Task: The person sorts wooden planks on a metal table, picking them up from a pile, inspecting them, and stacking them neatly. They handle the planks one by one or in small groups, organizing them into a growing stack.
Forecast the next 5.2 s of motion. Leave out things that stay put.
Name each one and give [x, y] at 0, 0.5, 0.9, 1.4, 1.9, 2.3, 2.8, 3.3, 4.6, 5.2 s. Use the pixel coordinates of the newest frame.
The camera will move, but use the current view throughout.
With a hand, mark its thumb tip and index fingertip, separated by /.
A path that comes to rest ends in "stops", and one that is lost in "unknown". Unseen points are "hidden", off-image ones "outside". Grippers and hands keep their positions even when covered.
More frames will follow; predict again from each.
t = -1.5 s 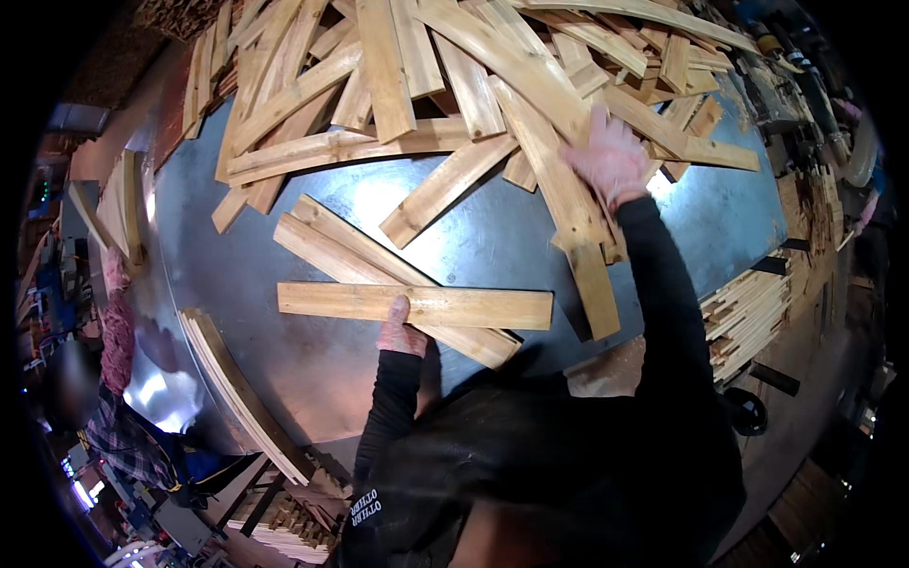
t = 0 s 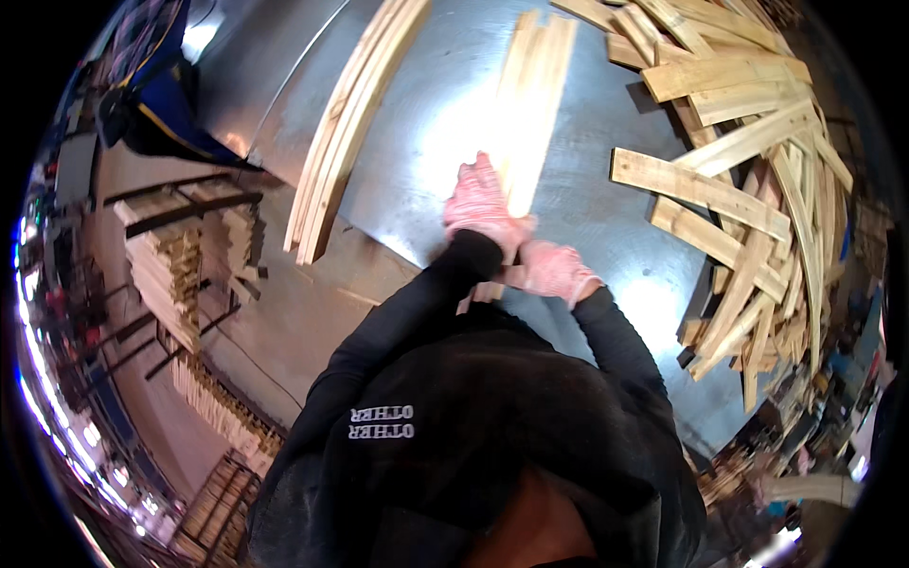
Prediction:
bundle of pale wooden planks: [348, 121] [348, 121] [337, 114] [230, 66] stops
thick bundle of wooden planks: [525, 135] [476, 123] [467, 120] [457, 148] [456, 146] [444, 144] [450, 115] [472, 114] [497, 187] [495, 135]
left hand: [531, 216]/[472, 155] [445, 193]/[432, 189] [340, 176]/[304, 136] [369, 163]/[313, 125] [454, 210]/[434, 154] [401, 200]/[400, 170] [405, 200]/[381, 168] [359, 201]/[342, 173] [361, 311]/[351, 292] [320, 147]/[304, 144]
right hand: [499, 267]/[523, 248] [460, 190]/[498, 150] [439, 183]/[510, 134] [650, 123]/[653, 76] [521, 167]/[554, 127] [456, 165]/[505, 108] [416, 183]/[469, 120] [403, 186]/[436, 126] [648, 209]/[683, 166] [476, 186]/[547, 144]

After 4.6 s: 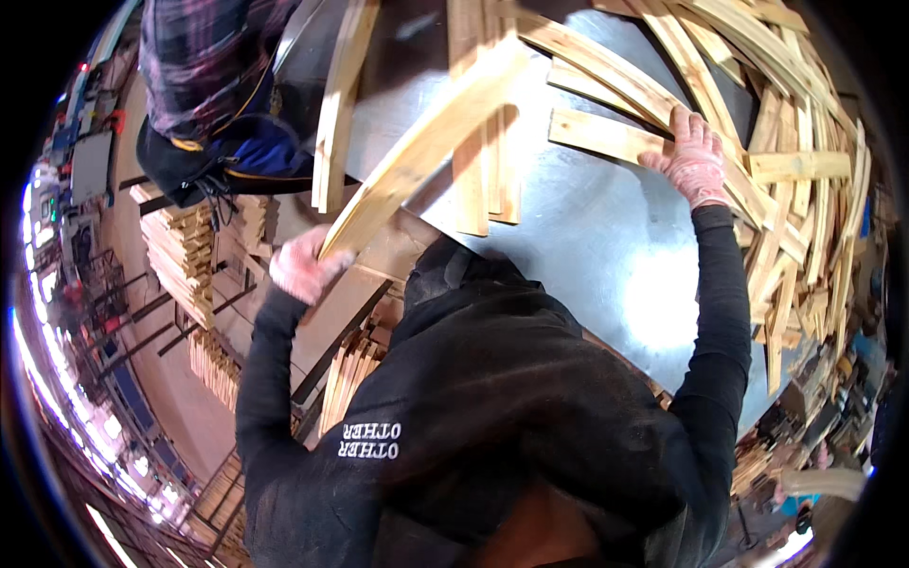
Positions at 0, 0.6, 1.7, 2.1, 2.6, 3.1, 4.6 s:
thick bundle of wooden planks: [486, 128] [480, 80] [392, 64] [418, 61] stops
pale wooden plank: [419, 149] hidden [319, 69] [319, 69] [319, 69] [319, 69] hidden
pale wooden plank: [646, 99] [646, 99] [644, 92] [555, 107] [463, 61] [472, 21] hidden
knotty wooden plank: [639, 146] [639, 146] [639, 146] [639, 146] [681, 142] [647, 117] [586, 178]
left hand: [351, 254]/[344, 238] [321, 113]/[306, 112] [381, 136]/[339, 91] [515, 171]/[522, 152] [424, 157]/[411, 137] [530, 193]/[507, 118] [620, 137]/[604, 125]
right hand: [652, 154]/[683, 108] [469, 133]/[539, 91] [675, 141]/[702, 110] [576, 126]/[589, 92] [680, 150]/[690, 106] [600, 139]/[569, 114] [744, 146]/[771, 162]

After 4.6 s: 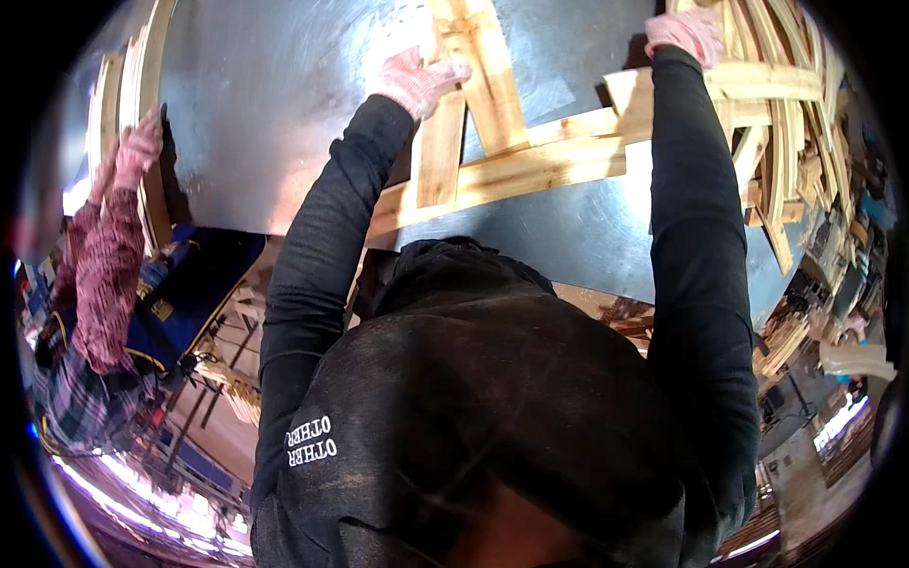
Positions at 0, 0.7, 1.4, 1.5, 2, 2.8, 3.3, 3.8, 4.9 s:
small bundle of wooden planks: hidden [496, 109] [421, 150] [407, 123] [221, 160] [216, 183] stops
red-streaked wooden planks: hidden hidden hidden hidden hidden [466, 63] [484, 76] [408, 80] [374, 128]
long wooden plank: hidden hidden hidden hidden hidden [620, 59] [738, 121] [717, 92] [494, 115]
left hand: [466, 66]/[451, 59] [514, 14]/outside [463, 177]/[446, 101] [443, 183]/[408, 122] [236, 196]/[220, 181] [404, 171]/[385, 160] [443, 172]/[417, 143] [385, 191]/[343, 168] [474, 206]/[484, 193]
right hand: [654, 5]/[698, 16] [538, 85]/[543, 45] [435, 123]/[438, 79] [420, 141]/[428, 89] [503, 213]/[523, 148] [535, 161]/[542, 145] [662, 143]/[717, 146] [680, 187]/[726, 170] [563, 161]/[543, 143]

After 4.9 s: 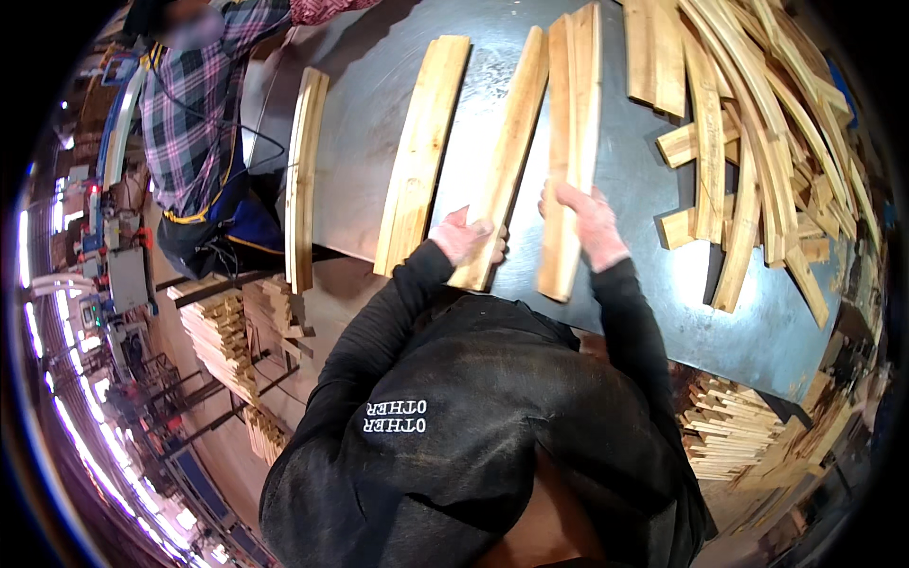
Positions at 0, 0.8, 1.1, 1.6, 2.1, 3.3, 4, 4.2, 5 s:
red-streaked wooden planks: [422, 153] [443, 152] [378, 159] [379, 152] stops
small bundle of pale planks: [571, 149] [517, 141] [510, 140] [472, 130] [405, 82] [327, 163] stops
yellowish wooden plank: hidden hidden hidden hidden hidden [754, 122] [654, 123] [526, 108] [575, 104]
pale wooden plank: hidden hidden hidden hidden hidden hidden [762, 53] [680, 47] [573, 142]
pinkish wooden plank: hidden hidden hidden hidden hidden [643, 39] [643, 39] [643, 39] [644, 88]
left hand: [491, 225]/[501, 218] [447, 228]/[421, 217] [382, 241]/[363, 233] [465, 229]/[443, 189] [417, 230]/[385, 173] [491, 161]/[471, 114] [572, 180]/[578, 153] [540, 205]/[548, 205] [585, 178]/[581, 182]
right hand: [561, 187]/[552, 181] [503, 194]/[556, 156] [491, 191]/[543, 151] [489, 154]/[451, 149] [386, 167]/[402, 137] [682, 156]/[734, 171] [782, 99]/[790, 61] [685, 115]/[703, 81] [656, 191]/[666, 159]

